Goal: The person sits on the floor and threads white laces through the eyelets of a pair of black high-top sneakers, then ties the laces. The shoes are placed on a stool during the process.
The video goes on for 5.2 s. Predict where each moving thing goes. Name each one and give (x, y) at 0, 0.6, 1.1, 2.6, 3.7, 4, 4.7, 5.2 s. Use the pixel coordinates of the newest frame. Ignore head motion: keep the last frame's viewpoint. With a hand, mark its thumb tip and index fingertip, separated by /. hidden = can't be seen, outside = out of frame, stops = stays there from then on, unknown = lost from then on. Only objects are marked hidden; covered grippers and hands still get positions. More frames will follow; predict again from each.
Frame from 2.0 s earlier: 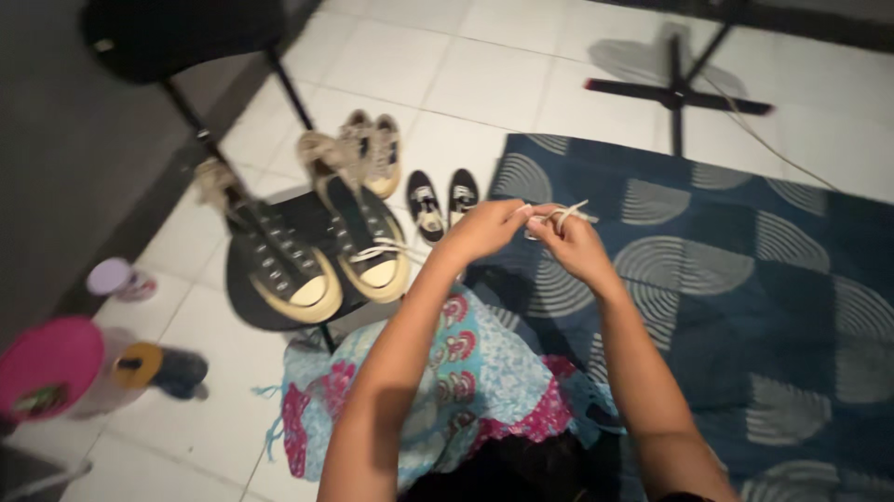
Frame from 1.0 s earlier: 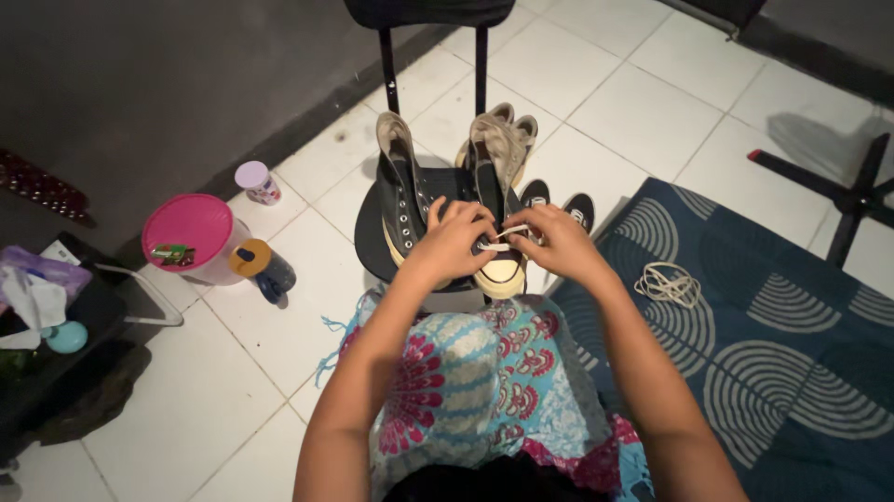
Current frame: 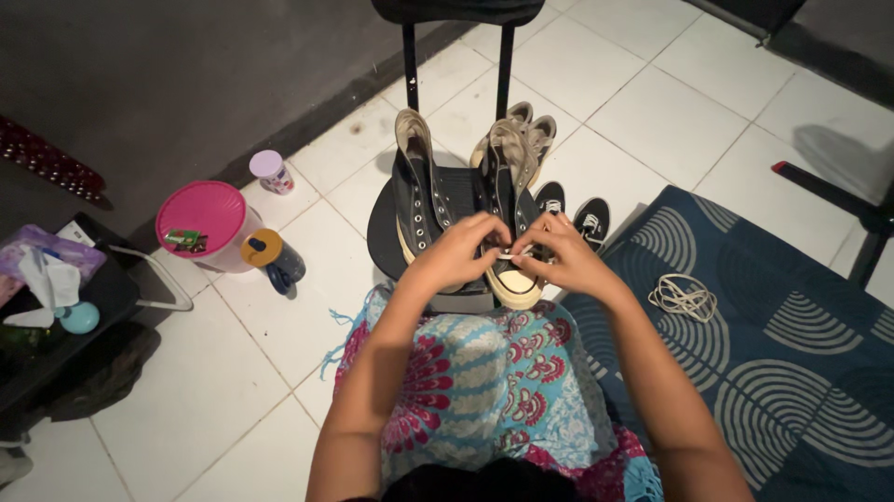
white shoelace: (508, 257) (511, 248) (530, 244) (533, 250) (543, 255) (558, 233) (533, 250) (538, 249)
left hand: (500, 252)/(505, 242) (515, 275)/(507, 244) (509, 253)/(507, 247) (526, 259)/(522, 255) (543, 273)/(522, 256) (531, 247)/(522, 240) (521, 252)/(522, 249) (518, 262)/(520, 254)
right hand: (517, 265)/(516, 253) (522, 253)/(525, 248) (552, 244)/(551, 248) (537, 244)/(541, 232) (637, 164)/(625, 168) (600, 176)/(600, 173) (541, 249)/(527, 234) (538, 239)/(537, 233)

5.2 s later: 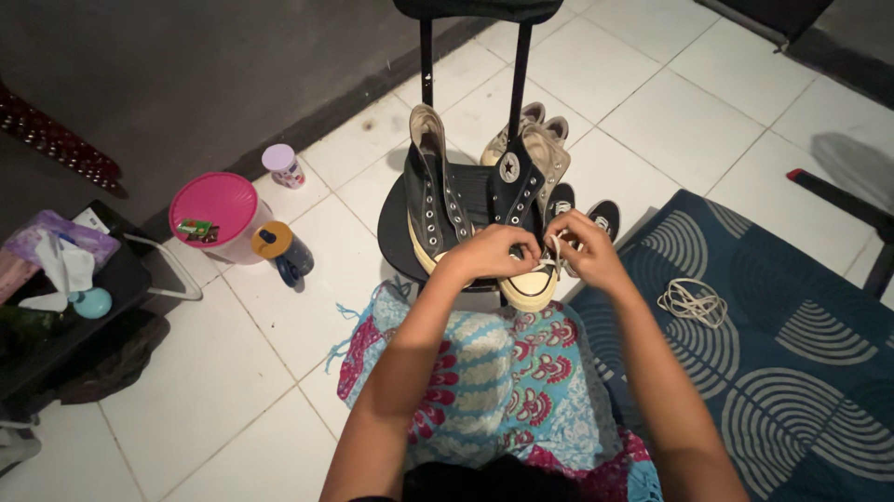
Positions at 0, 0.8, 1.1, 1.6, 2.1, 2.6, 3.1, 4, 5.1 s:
white shoelace: (552, 252) (535, 236) (539, 232) (526, 254) (532, 245) (537, 251) (554, 241) (652, 316) (655, 340)
left hand: (531, 265)/(534, 256) (526, 223)/(529, 218) (531, 234)/(529, 225) (532, 283)/(509, 234) (544, 288)/(517, 237) (544, 273)/(528, 247) (571, 223)/(570, 219) (843, 386)/(819, 381) outside
right hand: (551, 242)/(550, 236) (541, 238)/(538, 226) (527, 249)/(538, 231) (523, 242)/(525, 239) (537, 227)/(540, 225) (550, 244)/(549, 237) (559, 261)/(567, 250) (876, 448)/(870, 432) outside

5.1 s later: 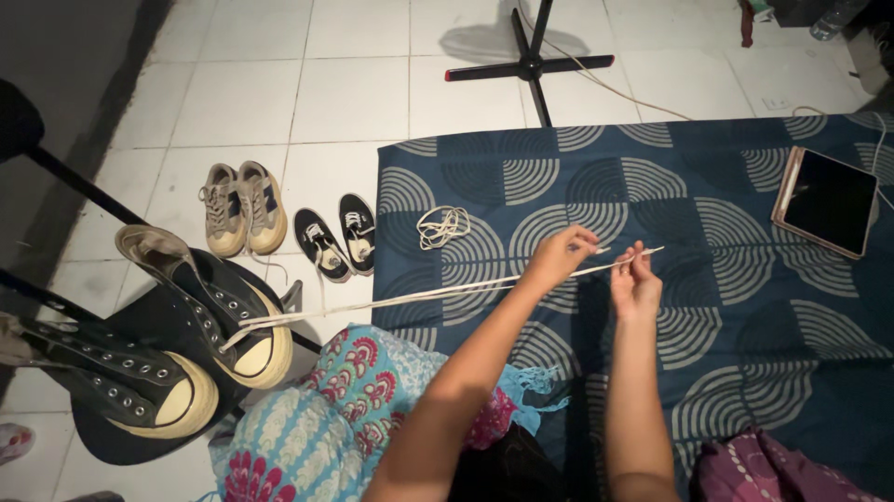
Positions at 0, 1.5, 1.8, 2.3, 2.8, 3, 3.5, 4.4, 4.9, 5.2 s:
white shoelace: (433, 294) (206, 251) (178, 243) (191, 306) (187, 321) (193, 324) (201, 338) (195, 333) (197, 322) (198, 314)
black high-top sneaker: (223, 310) (229, 311) (238, 308) (238, 308) (231, 304) (230, 310) (221, 320) (203, 321) (197, 320) (181, 324)
left hand: (594, 245)/(596, 237) (246, 328)/(236, 328) (215, 314)/(223, 301) (78, 226)/(6, 216) (242, 333)/(237, 332) (237, 338)/(237, 338) (207, 363)/(209, 362) (206, 365)/(206, 359) (199, 360)/(206, 357) (214, 357)/(224, 349)
right hand: (640, 251)/(643, 243) (122, 165)/(134, 190) (55, 174)/(86, 204) (98, 229)/(146, 209) (246, 327)/(224, 322) (260, 346)/(236, 323) (261, 350)/(233, 334) (232, 329)/(223, 323) (227, 322)/(239, 322) (215, 317)/(227, 318)

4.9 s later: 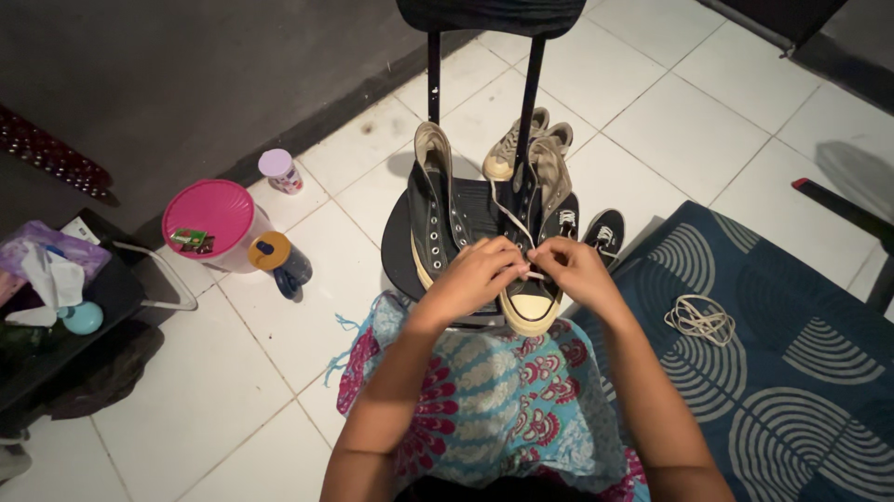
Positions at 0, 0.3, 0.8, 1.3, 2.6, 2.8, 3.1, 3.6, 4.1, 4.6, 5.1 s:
white shoelace: (527, 240) (534, 236) (547, 249) (554, 253) (544, 244) (541, 258) (563, 242) (572, 258) (591, 210) (556, 171) (537, 170)
black high-top sneaker: (532, 240) (533, 238) (533, 241) (538, 241) (538, 264) (538, 264) (538, 264) (538, 264) (538, 264) (544, 247) (537, 251)
left hand: (524, 275)/(521, 274) (527, 279)/(529, 277) (530, 268)/(525, 276) (532, 277)/(528, 257) (575, 190)/(564, 192) (581, 207)/(570, 195) (543, 256)/(540, 252) (587, 214)/(584, 217) (707, 88)/(707, 116) (589, 11)/(607, 41) outside/(602, 15)
right hand: (534, 255)/(535, 259) (539, 247)/(539, 253) (569, 233)/(566, 237) (579, 230)/(571, 238) (578, 233)/(572, 220) (558, 260)/(556, 245) (559, 243)/(568, 238) (642, 212)/(629, 203) (663, 175)/(642, 167) (557, 252)/(555, 266) (532, 303)/(539, 310)

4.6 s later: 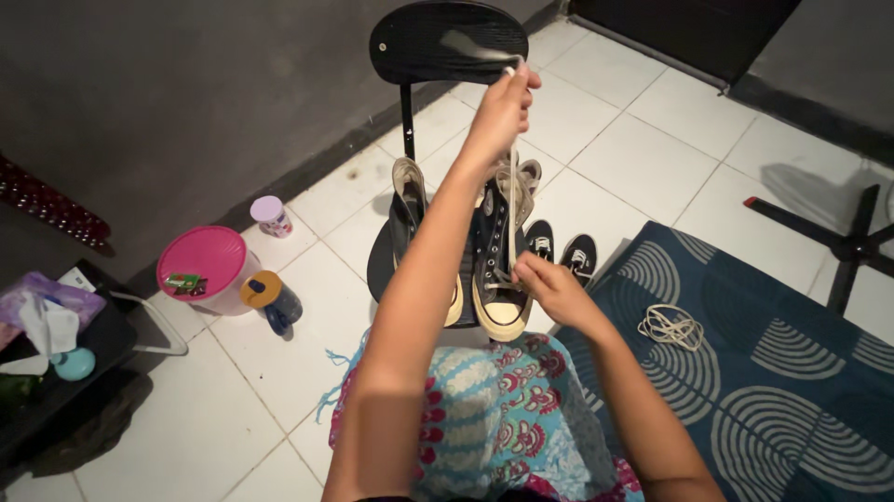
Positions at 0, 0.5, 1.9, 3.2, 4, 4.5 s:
white shoelace: (513, 195) (494, 194) (552, 185) (470, 90) outside outside
black high-top sneaker: (503, 258) (500, 264) (503, 276) stops
left hand: (523, 66)/(542, 88) (502, 56)/(533, 68) (541, 215)/(556, 225) outside outside outside
right hand: (520, 265)/(521, 280) (503, 315)/(510, 322) (604, 65)/(576, 75) outside outside outside

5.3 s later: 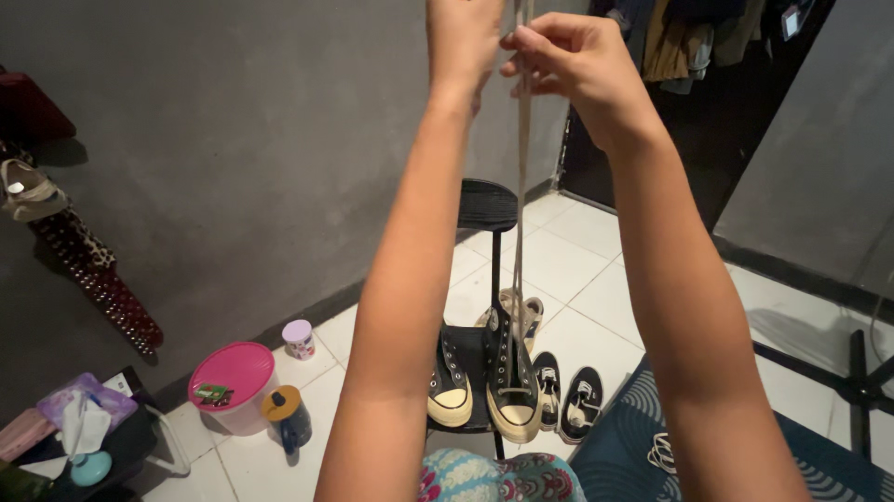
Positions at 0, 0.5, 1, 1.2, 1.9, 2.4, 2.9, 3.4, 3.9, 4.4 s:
white shoelace: (522, 167) (535, 199) (512, 246) (493, 324) (497, 354) (498, 358) stops
black high-top sneaker: (511, 376) (511, 376) (511, 376) (511, 376) (508, 356) stops
left hand: outside/(492, 8) (544, 91)/(544, 88) (509, 266)/(518, 260) (491, 266)/(494, 255) (505, 379)/(509, 378) (508, 393)/(505, 381) (504, 390)/(508, 388) (507, 394)/(506, 388) (509, 385)/(508, 377) (503, 393)/(500, 388)
right hand: (522, 30)/(510, 41) (564, 39)/(559, 47) (529, 186)/(532, 174) (529, 304)/(536, 293) (517, 394)/(519, 394) (529, 384)/(530, 390) (525, 377)/(521, 377) (517, 386)/(520, 378) (531, 392)/(531, 386) (532, 390)/(534, 382)

